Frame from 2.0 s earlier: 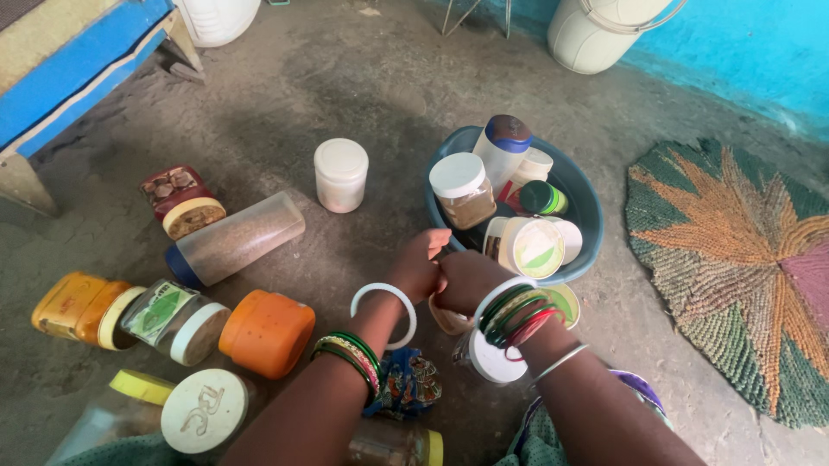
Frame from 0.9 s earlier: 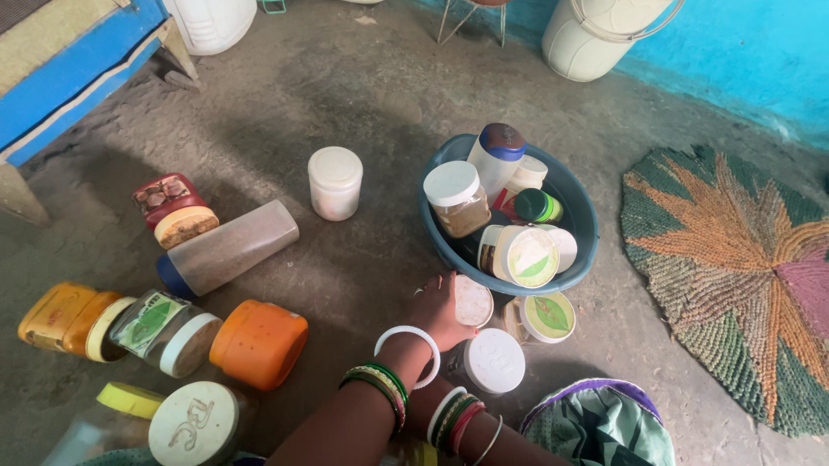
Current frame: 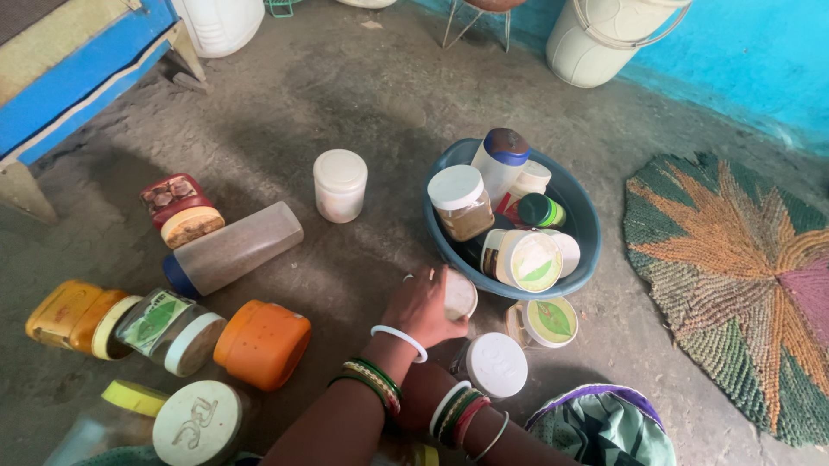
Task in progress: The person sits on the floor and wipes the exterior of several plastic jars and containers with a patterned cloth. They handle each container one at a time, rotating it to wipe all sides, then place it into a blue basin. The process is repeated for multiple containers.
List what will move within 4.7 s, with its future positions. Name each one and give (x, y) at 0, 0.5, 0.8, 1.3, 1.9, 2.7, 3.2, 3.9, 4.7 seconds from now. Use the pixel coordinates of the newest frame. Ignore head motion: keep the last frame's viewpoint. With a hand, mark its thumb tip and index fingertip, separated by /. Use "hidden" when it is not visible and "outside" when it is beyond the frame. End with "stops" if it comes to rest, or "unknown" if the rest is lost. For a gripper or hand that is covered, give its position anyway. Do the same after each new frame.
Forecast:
clear square jar with white lid and brown contents: (453, 298) (374, 250) (362, 247) (349, 232) (336, 227) (350, 207) (326, 200) (317, 189) (330, 177)
blue multicoloured patterned cloth: hidden (395, 304) (405, 235) (397, 198) (424, 154) (446, 129) (450, 116) (429, 119) (447, 107)
left hand: (464, 322)/(442, 266) (397, 247)/(354, 214) (384, 219)/(345, 210) (379, 191)/(382, 190) (370, 144)/(376, 167) (371, 127)/(340, 149) (375, 104)/(373, 139) (360, 99)/(346, 129) (374, 98)/(346, 121)
right hand: (386, 412)/(393, 400) (397, 319)/(391, 283) (404, 262)/(424, 211) (384, 207)/(408, 179) (408, 156)/(416, 153) (428, 130)/(425, 133) (443, 119)/(418, 131) (409, 119)/(401, 117) (425, 111)/(417, 109)

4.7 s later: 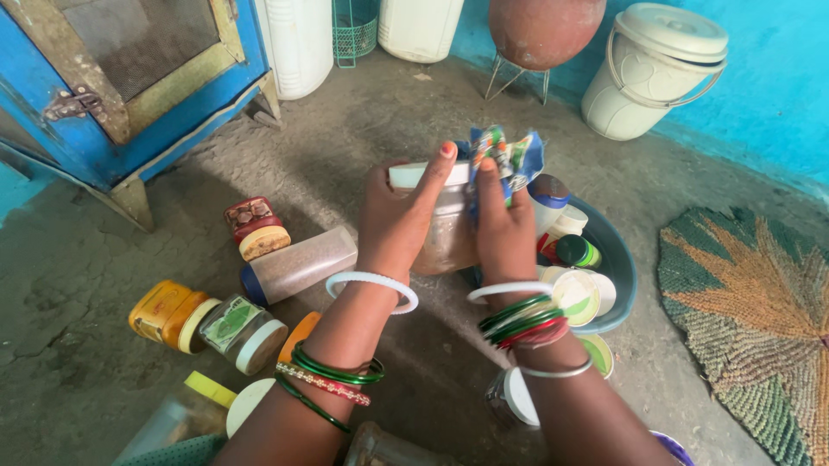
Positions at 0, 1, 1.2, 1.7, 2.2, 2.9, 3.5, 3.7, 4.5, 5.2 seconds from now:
clear square jar with white lid and brown contents: (443, 217) (449, 212) (450, 214) (453, 212) (421, 206) (421, 205) (452, 209) (437, 208) (429, 204) (437, 210)
blue multicoloured patterned cloth: (505, 160) (515, 157) (518, 153) (525, 149) (472, 163) (473, 162) (525, 154) (500, 158) (489, 156) (502, 157)
left hand: (448, 153)/(415, 168) (441, 140)/(439, 162) (453, 142)/(396, 163) (459, 141)/(422, 156) (435, 142)/(384, 153) (436, 140)/(387, 153) (462, 143)/(392, 149) (465, 146)/(389, 147) (453, 138)/(401, 147) (460, 154)/(398, 152)
right hand: (486, 163)/(476, 160) (502, 160)/(483, 159) (491, 156)/(484, 144) (510, 151)/(493, 148) (445, 179)/(461, 153) (444, 180)/(459, 159) (503, 157)/(497, 146) (474, 176)/(476, 160) (463, 169)/(464, 153) (470, 174)/(473, 161)

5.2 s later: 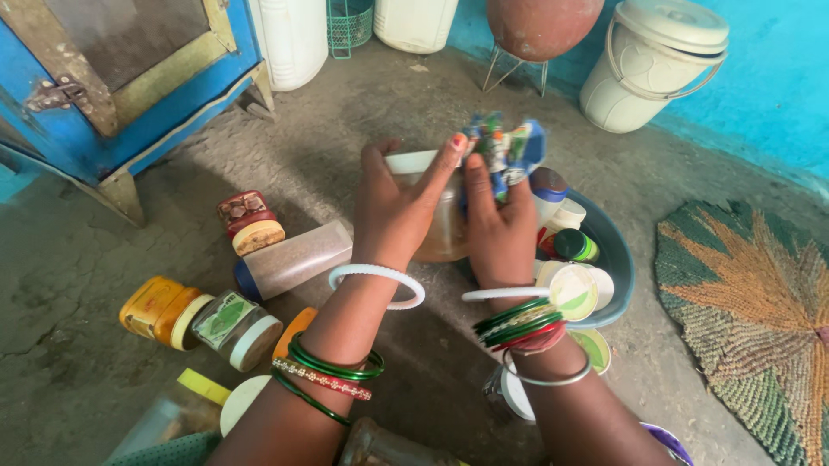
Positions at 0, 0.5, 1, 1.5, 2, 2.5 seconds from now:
clear square jar with white lid and brown contents: (437, 207) (444, 204) (427, 205) (443, 201) (444, 198) (426, 183)
blue multicoloured patterned cloth: (503, 153) (514, 151) (494, 153) (519, 149) (517, 142) (520, 188)
left hand: (461, 149)/(396, 147) (452, 131)/(428, 147) (444, 135)/(400, 144) (460, 138)/(367, 130) (448, 121)/(412, 137) (404, 112)/(365, 131)
right hand: (470, 170)/(472, 156) (502, 154)/(482, 153) (465, 157)/(461, 150) (493, 152)/(483, 142) (505, 144)/(479, 143) (510, 168)/(474, 158)

